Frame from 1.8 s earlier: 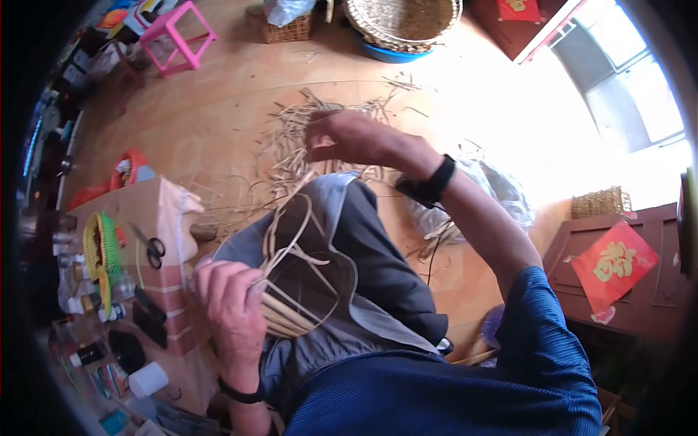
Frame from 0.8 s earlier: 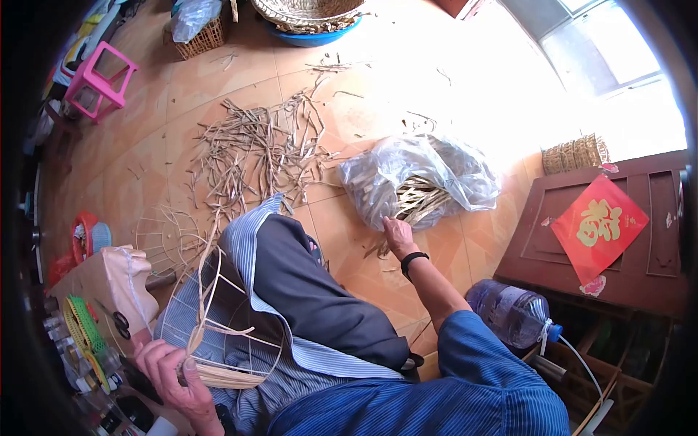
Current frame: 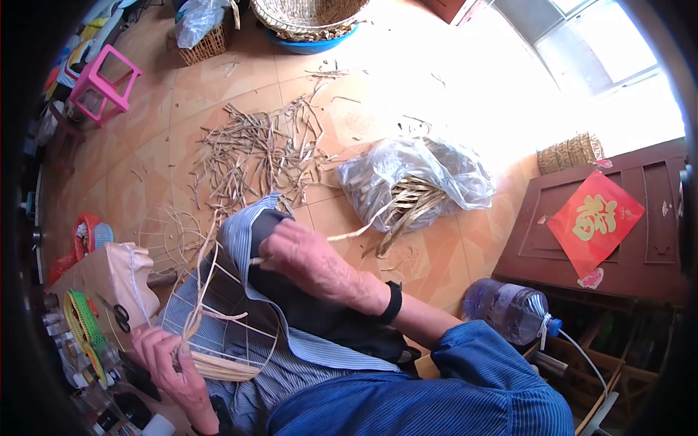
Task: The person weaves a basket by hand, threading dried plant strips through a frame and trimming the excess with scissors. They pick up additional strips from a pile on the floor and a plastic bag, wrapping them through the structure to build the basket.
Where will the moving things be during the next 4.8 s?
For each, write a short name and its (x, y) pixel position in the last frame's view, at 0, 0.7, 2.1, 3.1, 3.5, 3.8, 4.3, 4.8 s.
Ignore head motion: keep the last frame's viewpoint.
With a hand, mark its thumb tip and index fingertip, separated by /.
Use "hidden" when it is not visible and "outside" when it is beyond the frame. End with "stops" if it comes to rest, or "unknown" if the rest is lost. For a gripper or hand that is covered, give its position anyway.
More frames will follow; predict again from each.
partly woven wire-frame basket: (218, 322) (223, 313) (219, 324) (183, 325) (174, 332) (183, 325) (180, 329) (177, 331)
thin dried plant strip: (344, 235) (369, 230) (369, 230) hidden hidden hidden hidden hidden
long dried plant strip: hidden (404, 219) (345, 264) (322, 334) (294, 355) (296, 352) (295, 357) (223, 352)
left hand: (183, 344)/(175, 343) (185, 340)/(175, 339) (175, 336)/(165, 334) (146, 299)/(139, 291) (210, 362)/(190, 348) (218, 363)/(207, 363) (229, 367)/(218, 364) (227, 364)/(220, 363)
right hand: (270, 270)/(270, 259) (396, 225)/(395, 221) (285, 308)/(268, 291) (258, 360)/(256, 363) (242, 359)/(239, 362) (239, 361)/(241, 365) (234, 372)/(249, 380) (207, 377)/(206, 365)

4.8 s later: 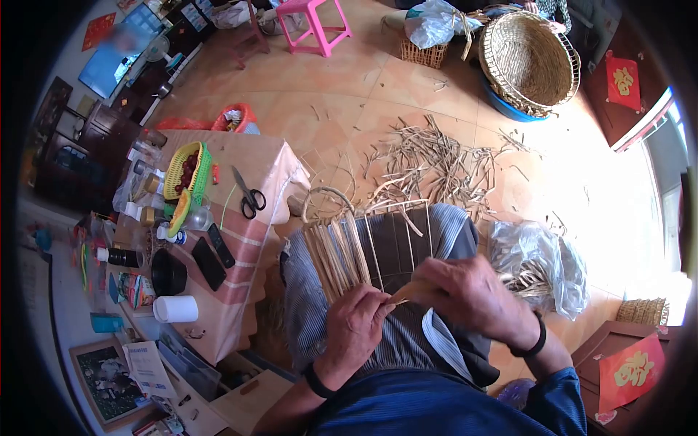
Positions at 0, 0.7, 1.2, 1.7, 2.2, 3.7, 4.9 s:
partly woven wire-frame basket: (365, 251) (359, 250) (369, 252) (380, 283) (393, 285) (375, 284) (385, 271)
long dried plant strip: (425, 289) (363, 231) (365, 236) (382, 277) hidden hidden (404, 281)
left hand: (393, 304)/(386, 300) (385, 294)/(370, 286) (355, 213)/(350, 198) (382, 256)/(369, 244) (396, 279)/(388, 264) (385, 258)/(382, 256) (388, 261)/(375, 254)
right hand: (414, 298)/(425, 288) (346, 206)/(352, 194) (347, 197)/(353, 202) (370, 241)/(364, 242) (388, 257)/(393, 256) (406, 278)/(408, 264) (424, 308)/(434, 305)

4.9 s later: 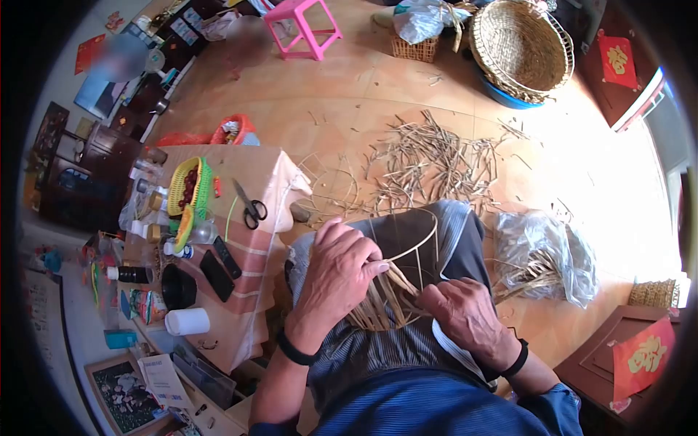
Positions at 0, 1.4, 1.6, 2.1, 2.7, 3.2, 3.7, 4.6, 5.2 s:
partly woven wire-frame basket: (384, 275) (407, 272) (410, 271) (415, 270) (414, 265) (414, 266) (409, 271) (387, 276) (385, 279)
long dried plant strip: (404, 283) (419, 284) (435, 295) (454, 286) (454, 286) (454, 287) (448, 287) hidden hidden
broad dried plant strip: hidden hidden hidden hidden (507, 291) (514, 281) (554, 244) (419, 264) (418, 260)
right hand: (426, 308)/(435, 305) (414, 297)/(431, 293) (445, 309)/(455, 306) (511, 312)/(510, 312) (497, 296)/(497, 295) (511, 283)/(514, 286) (550, 252)/(552, 248) (430, 267)/(431, 260) (410, 291)/(422, 272)

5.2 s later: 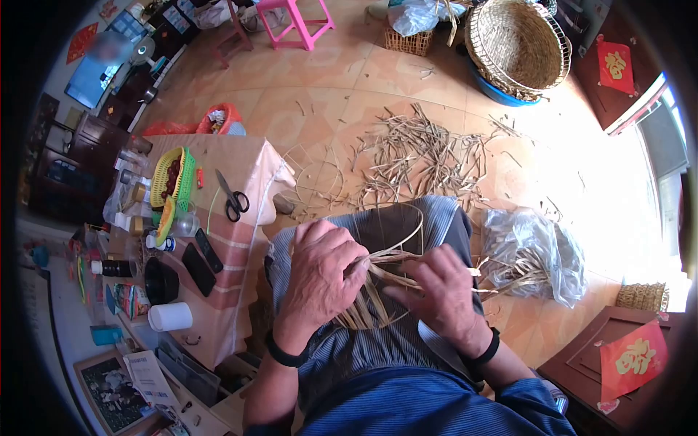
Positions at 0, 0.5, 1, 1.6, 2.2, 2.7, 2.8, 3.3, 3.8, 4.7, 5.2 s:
broad dried plant strip: (404, 258) (425, 256) (392, 252) (420, 246) (430, 275) (417, 268) (418, 268) (418, 269) (431, 268) (422, 222) (420, 206)
left hand: (369, 262)/(362, 256) (369, 262)/(367, 255) (366, 259)/(362, 250) (373, 260)/(369, 256) (373, 284)/(371, 276) (369, 275)/(362, 271) (371, 277)/(365, 270) (365, 273)/(368, 265) (394, 281)/(388, 267) (372, 289)/(381, 267) (371, 248)/(361, 244)
right hand: (395, 291)/(407, 271) (400, 290)/(412, 285) (369, 242)/(369, 236) (387, 296)/(388, 273) (381, 307)/(382, 295) (373, 304)/(382, 310) (373, 306)/(382, 314) (381, 303)/(386, 325) (392, 309)/(400, 331) (430, 294)/(439, 326) (499, 231)/(466, 213)

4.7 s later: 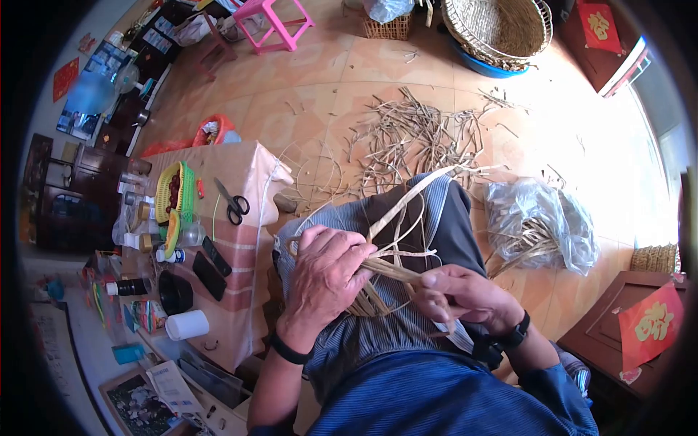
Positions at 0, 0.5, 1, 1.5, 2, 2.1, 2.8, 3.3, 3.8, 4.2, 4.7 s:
partly woven wire-frame basket: (371, 267) (356, 259) (355, 257) (355, 258) (354, 250) (354, 247) (349, 242) (351, 244) (357, 241) (357, 244) (356, 250)
broad dried plant strip: (409, 198) (405, 183) (401, 192) (396, 193) (385, 165) (384, 162) (379, 153) (380, 154) (388, 149) (385, 151) (392, 163)
left hand: (368, 270)/(373, 247) (362, 230)/(353, 228) (360, 230)/(349, 220) (359, 224)/(350, 217) (355, 205)/(338, 208) (354, 203)/(337, 204) (348, 190)/(331, 192) (349, 191)/(333, 193) (349, 193)/(336, 189) (348, 195)/(338, 190) (350, 209)/(336, 206)
right hand: (424, 269)/(437, 302) (486, 197)/(449, 183) (407, 260)/(404, 246) (386, 287)/(390, 284) (396, 297)/(392, 284) (401, 298)/(392, 281) (400, 299)/(392, 285) (398, 280)/(381, 297) (391, 287)/(393, 304) (385, 297)/(393, 316) (384, 313)/(391, 337)

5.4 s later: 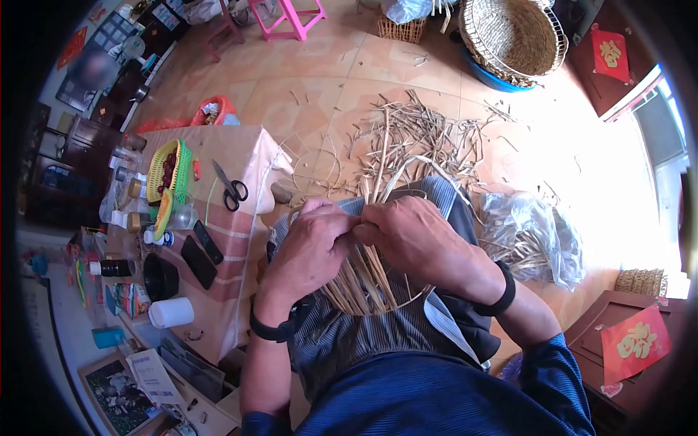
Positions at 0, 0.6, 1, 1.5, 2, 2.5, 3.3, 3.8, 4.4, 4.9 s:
partly woven wire-frame basket: (366, 267) (364, 263) (362, 264) (363, 266) (364, 262) (367, 261) (372, 267) (373, 266) (385, 263) (376, 260)
broad dried plant strip: (406, 166) (400, 168) (397, 169) (404, 187) hidden hidden hidden (428, 196) (436, 215) (421, 211)
left hand: (356, 234)/(357, 230) (367, 228)/(357, 226) (370, 226)/(356, 222) (373, 222)/(358, 220) (358, 228)/(356, 219) (351, 226)/(344, 212) (372, 233)/(359, 221) (378, 239)/(367, 230) (376, 258)/(378, 241) (372, 249)/(369, 238)
right hand: (362, 233)/(377, 232) (353, 199)/(377, 189) (372, 264)/(388, 254) (378, 252)/(379, 244) (364, 215)/(359, 216) (338, 171)/(348, 170) (354, 164)/(364, 161) (385, 258)/(387, 244) (397, 288)/(407, 289) (398, 289)/(405, 292)

